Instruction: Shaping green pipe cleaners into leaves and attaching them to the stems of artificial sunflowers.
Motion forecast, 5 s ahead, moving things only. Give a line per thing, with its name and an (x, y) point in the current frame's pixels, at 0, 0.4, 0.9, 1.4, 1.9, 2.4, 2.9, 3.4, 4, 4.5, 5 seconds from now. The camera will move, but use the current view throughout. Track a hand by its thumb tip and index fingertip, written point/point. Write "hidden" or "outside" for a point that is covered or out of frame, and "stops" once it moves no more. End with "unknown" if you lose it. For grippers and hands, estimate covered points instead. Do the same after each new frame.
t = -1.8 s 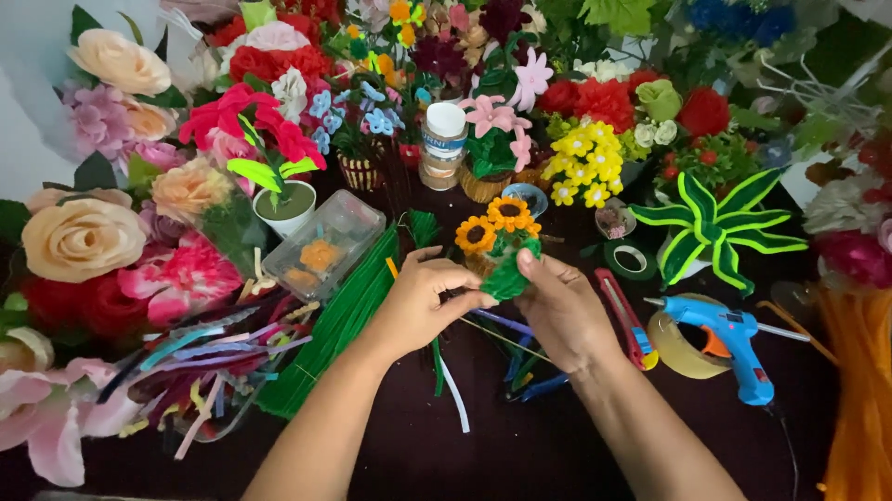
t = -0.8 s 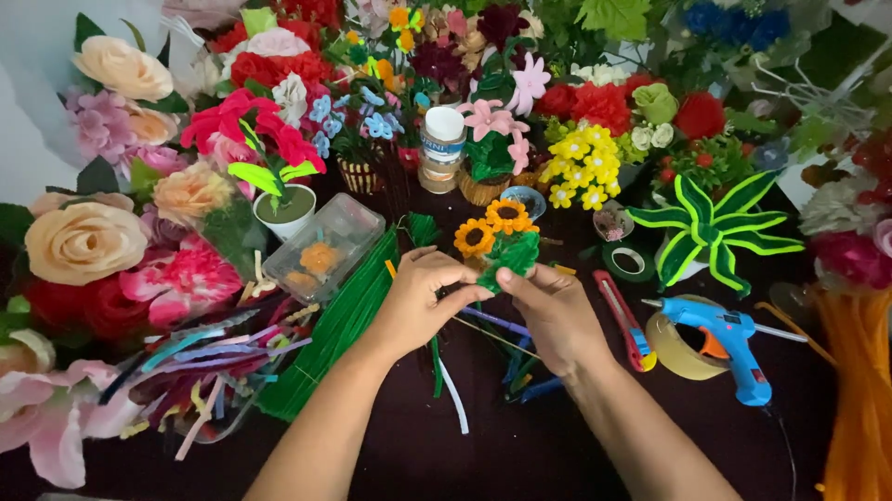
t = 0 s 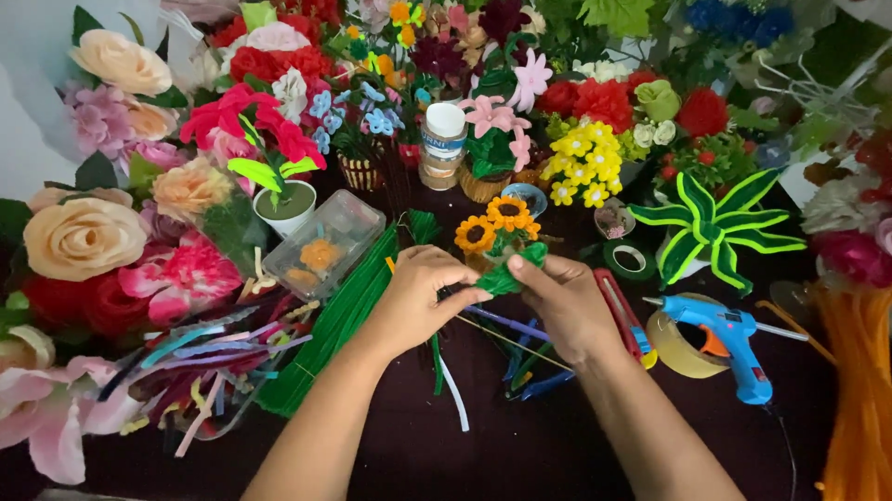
green pipe cleaner leaf: (507, 274) (504, 275) (494, 277) (492, 282) (510, 259) (516, 260) (515, 260) (503, 276) (507, 277) (495, 271) (482, 297)
left hand: (486, 293)/(478, 288) (483, 294)/(478, 292) (461, 298)/(461, 306) (462, 303)/(462, 297) (488, 289)/(486, 284) (491, 284)/(492, 284) (493, 285)/(494, 283) (488, 304)/(484, 298) (487, 304)/(480, 303) (462, 304)/(460, 309) (450, 318)/(451, 330)
right hand: (500, 260)/(496, 259) (509, 259)/(501, 248) (528, 269)/(510, 242) (522, 272)/(507, 256) (501, 267)/(499, 256) (504, 272)/(499, 255) (503, 274)/(500, 252) (510, 258)/(501, 254) (533, 254)/(527, 267) (533, 259)/(522, 231) (519, 278)/(503, 267)

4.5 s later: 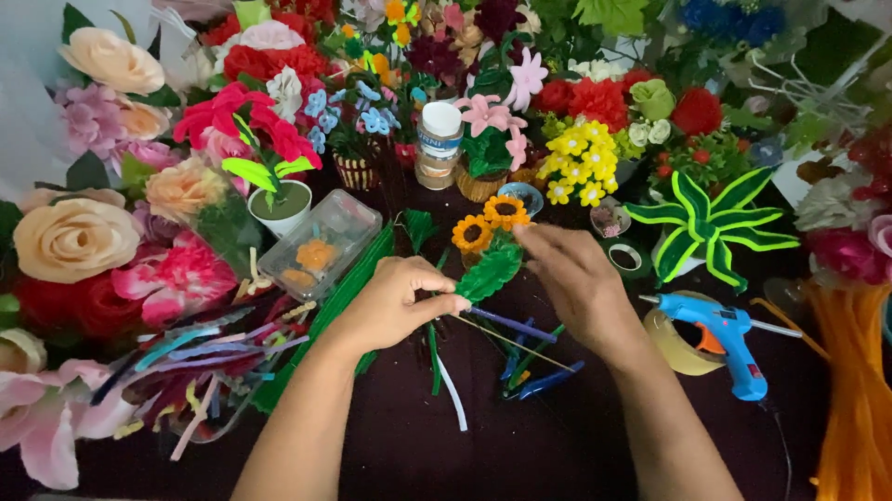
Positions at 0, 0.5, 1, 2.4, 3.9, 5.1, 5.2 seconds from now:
green pipe cleaner leaf: (491, 270) (478, 296) (478, 303) (455, 218) (470, 233) (454, 257) (473, 270)
left hand: (458, 303)/(456, 309) (446, 318)/(447, 330) (449, 326)/(452, 335) (469, 257)/(471, 256) (484, 262)/(494, 257) (474, 271)/(467, 266) (462, 250)/(428, 210)
right hand: (529, 259)/(518, 230) (515, 277)/(499, 267) (520, 276)/(507, 279) (510, 257)/(502, 245) (488, 271)/(481, 279) (492, 278)/(492, 264) (496, 269)/(497, 262)

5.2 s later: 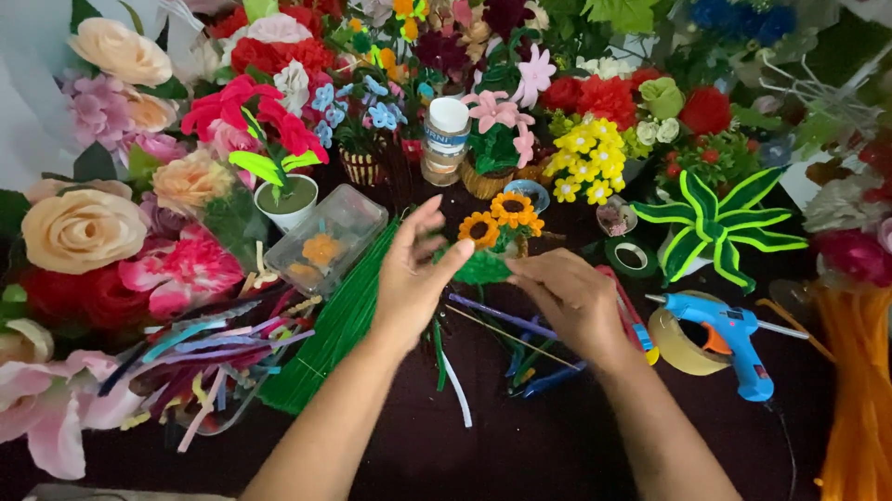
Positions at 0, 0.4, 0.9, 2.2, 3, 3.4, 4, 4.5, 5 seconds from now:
green pipe cleaner leaf: (482, 267) (481, 307) (485, 286) (521, 311) (485, 309) (467, 309) (481, 300) (480, 293) hidden
left hand: (471, 247)/(437, 207) (484, 309)/(487, 304) (491, 288)/(491, 282) (494, 307)/(502, 326) (475, 302)/(488, 308) (486, 293)/(492, 287) (467, 304)/(458, 323) (472, 300)/(466, 313) (478, 292)/(472, 313)
right hand: (505, 266)/(506, 259) (500, 306)/(492, 299) (504, 284)/(507, 272) (519, 305)/(511, 301) (495, 285)/(491, 286) (501, 278)/(490, 274) (484, 304)/(481, 303) (484, 293)/(494, 282) (494, 290)/(488, 286)

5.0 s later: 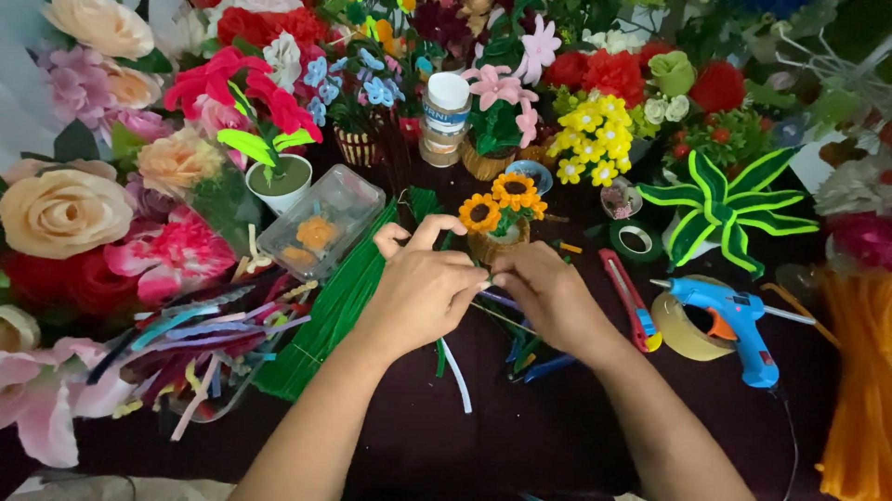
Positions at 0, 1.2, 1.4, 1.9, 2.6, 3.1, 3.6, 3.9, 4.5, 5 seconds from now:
green pipe cleaner leaf: hidden (519, 255) (519, 257) (515, 268) (520, 278) (518, 274) (525, 276) (524, 285) (526, 278) (520, 248)
left hand: (479, 278)/(472, 299) (505, 282)/(502, 263) (497, 278)/(495, 263) (482, 283)/(482, 271) (491, 292)/(492, 281) (491, 287)/(484, 283) (494, 293)/(484, 287) (497, 308)/(486, 310) (498, 301)/(491, 296) (492, 278)/(485, 269)
right hand: (495, 276)/(489, 272) (531, 237)/(527, 253) (540, 237)/(526, 247) (537, 238)/(521, 250) (548, 241)/(526, 262) (548, 241)/(525, 259) (558, 238)/(542, 267) (560, 245)/(547, 272) (566, 243)/(556, 267) (543, 246)/(529, 259)

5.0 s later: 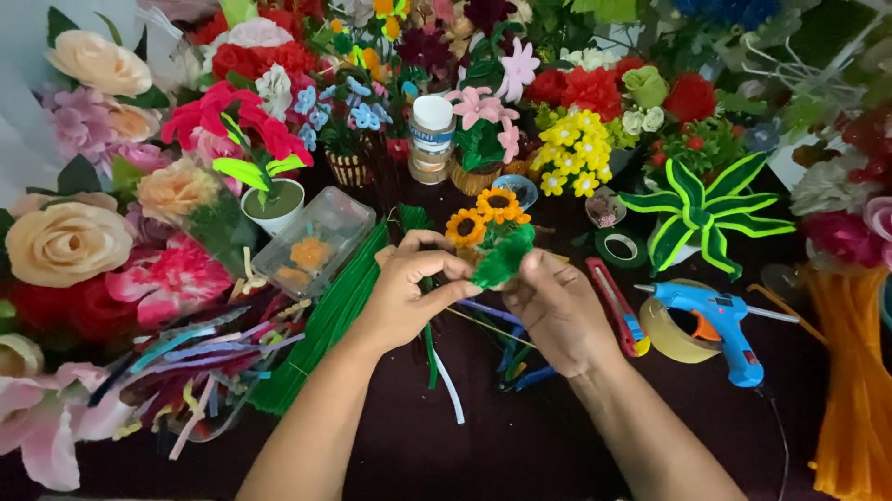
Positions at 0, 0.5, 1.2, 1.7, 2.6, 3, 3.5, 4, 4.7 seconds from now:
green pipe cleaner leaf: (503, 259) (503, 260) (476, 222) (491, 232) (577, 213) (575, 216) (579, 251) (526, 282) (509, 300)
small pot of orange sunflowers: (486, 225) (486, 225) (486, 225) (486, 225) (484, 232) (488, 231) (472, 217) (448, 236) (467, 259)
left hand: (476, 288)/(470, 280) (483, 286)/(483, 279) (468, 267)/(470, 255) (481, 272)/(489, 264) (505, 274)/(451, 224) (508, 271)/(454, 224) (492, 259)/(470, 226) (489, 294)/(460, 238) (492, 308)/(461, 244)
right hand: (525, 256)/(513, 269) (518, 263)/(513, 277) (479, 270)/(472, 256) (477, 277)/(477, 274) (552, 224)/(554, 229) (546, 227)/(560, 220) (539, 238)/(559, 238) (508, 265)/(492, 250) (505, 279)/(486, 268)

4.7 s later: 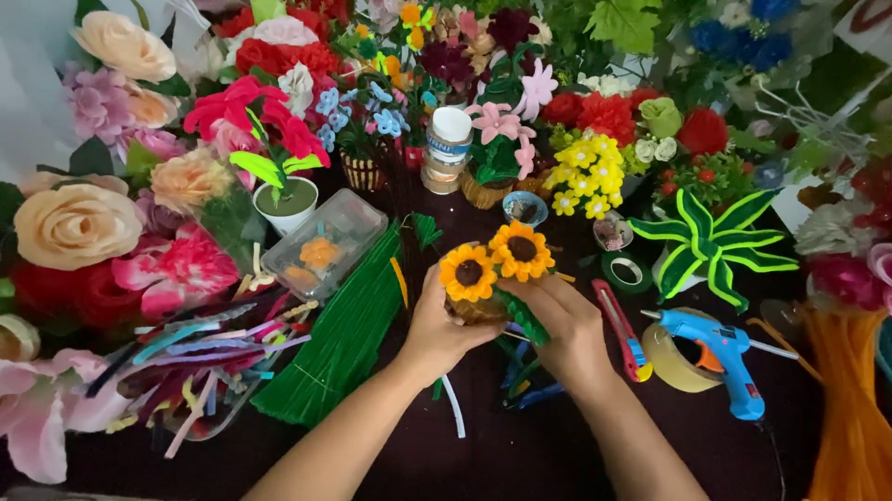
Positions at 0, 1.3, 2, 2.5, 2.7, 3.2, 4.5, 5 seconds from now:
green pipe cleaner leaf: (523, 317) (526, 322) (534, 316) (582, 284) (599, 257) (572, 237) (480, 255) (477, 252)
small pot of orange sunflowers: (489, 274) (490, 276) (489, 274) (469, 247) (484, 234) (501, 246) (511, 242) (511, 242)
left hand: (505, 324)/(477, 257) (508, 326)/(474, 251) (509, 324)/(474, 251) (496, 302)/(468, 255) (509, 279)/(476, 234) (518, 288)/(453, 226) (504, 262)/(509, 265) (499, 259)/(503, 269)
right hand: (519, 295)/(502, 283) (513, 294)/(505, 291) (510, 302)/(508, 273) (541, 269)/(531, 275) (568, 254)/(559, 249) (560, 261)/(560, 244) (512, 276)/(492, 296) (509, 284)/(490, 299)

